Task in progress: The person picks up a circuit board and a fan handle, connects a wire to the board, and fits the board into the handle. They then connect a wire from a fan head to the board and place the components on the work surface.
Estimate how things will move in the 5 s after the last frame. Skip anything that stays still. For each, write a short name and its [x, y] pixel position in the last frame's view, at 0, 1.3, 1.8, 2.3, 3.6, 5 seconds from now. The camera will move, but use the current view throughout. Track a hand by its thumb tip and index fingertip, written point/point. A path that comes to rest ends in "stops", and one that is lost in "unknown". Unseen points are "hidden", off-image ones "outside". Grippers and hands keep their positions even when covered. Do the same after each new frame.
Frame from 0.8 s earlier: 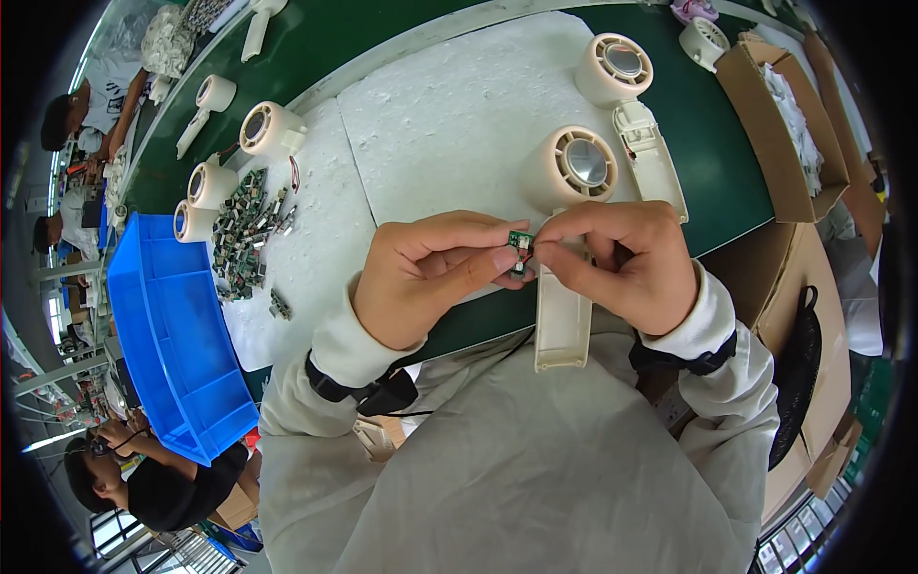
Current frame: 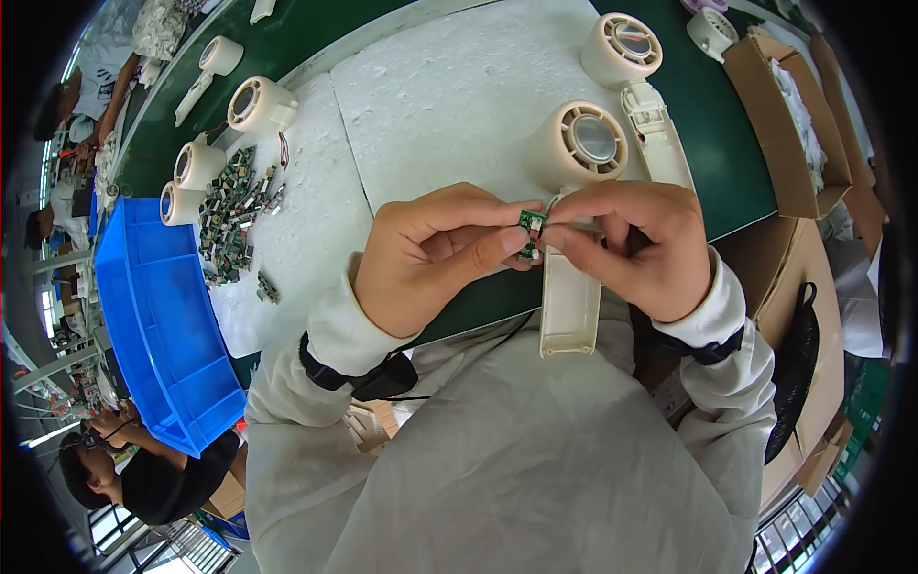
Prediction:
small green circuit board: [531, 234] [539, 225] [556, 211] [567, 231] [554, 226] hidden
cream handheld fan with open handle: [577, 222] [577, 222] [577, 222] [577, 222] [577, 222] outside
left hand: [510, 247]/[538, 210] [519, 235]/[539, 199] [524, 236]/[557, 200] [532, 251]/[567, 216] [527, 235]/[558, 212] outside
right hand: [562, 245]/[554, 221] [580, 248]/[571, 232] [588, 230]/[586, 216] [591, 255]/[588, 236] [585, 234]/[583, 212] [670, 199]/[691, 145]

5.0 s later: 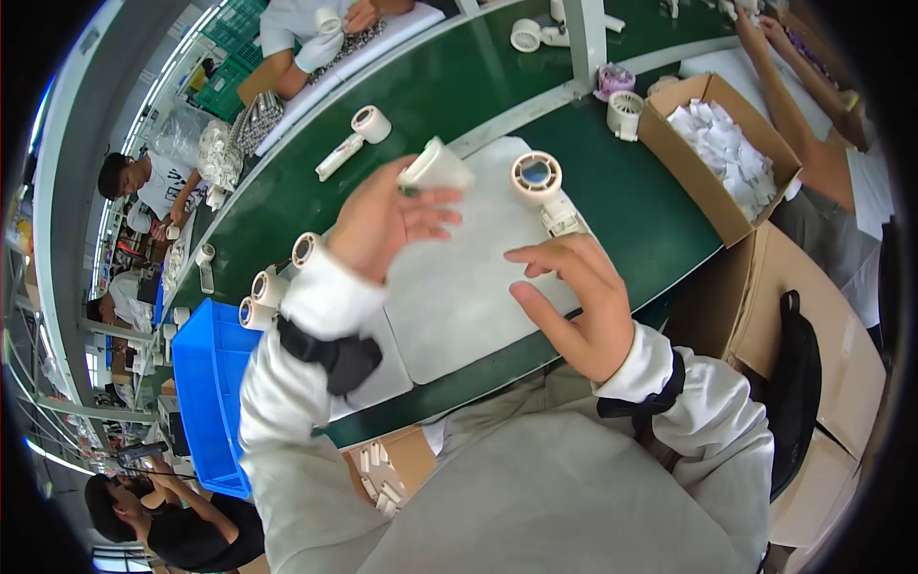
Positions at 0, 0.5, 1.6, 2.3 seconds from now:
cream handheld fan with open handle: [427, 175] [477, 50] hidden hidden
cream handheld fan with open handle: [357, 139] hidden [444, 306] [455, 366]
left hand: [406, 159]/[432, 159] [409, 109]/[380, 95] [443, 350]/[406, 346] [445, 381]/[438, 379]
right hand: [527, 293]/[519, 259] [518, 301]/[513, 268] [515, 321]/[491, 285] [464, 367]/[457, 358]

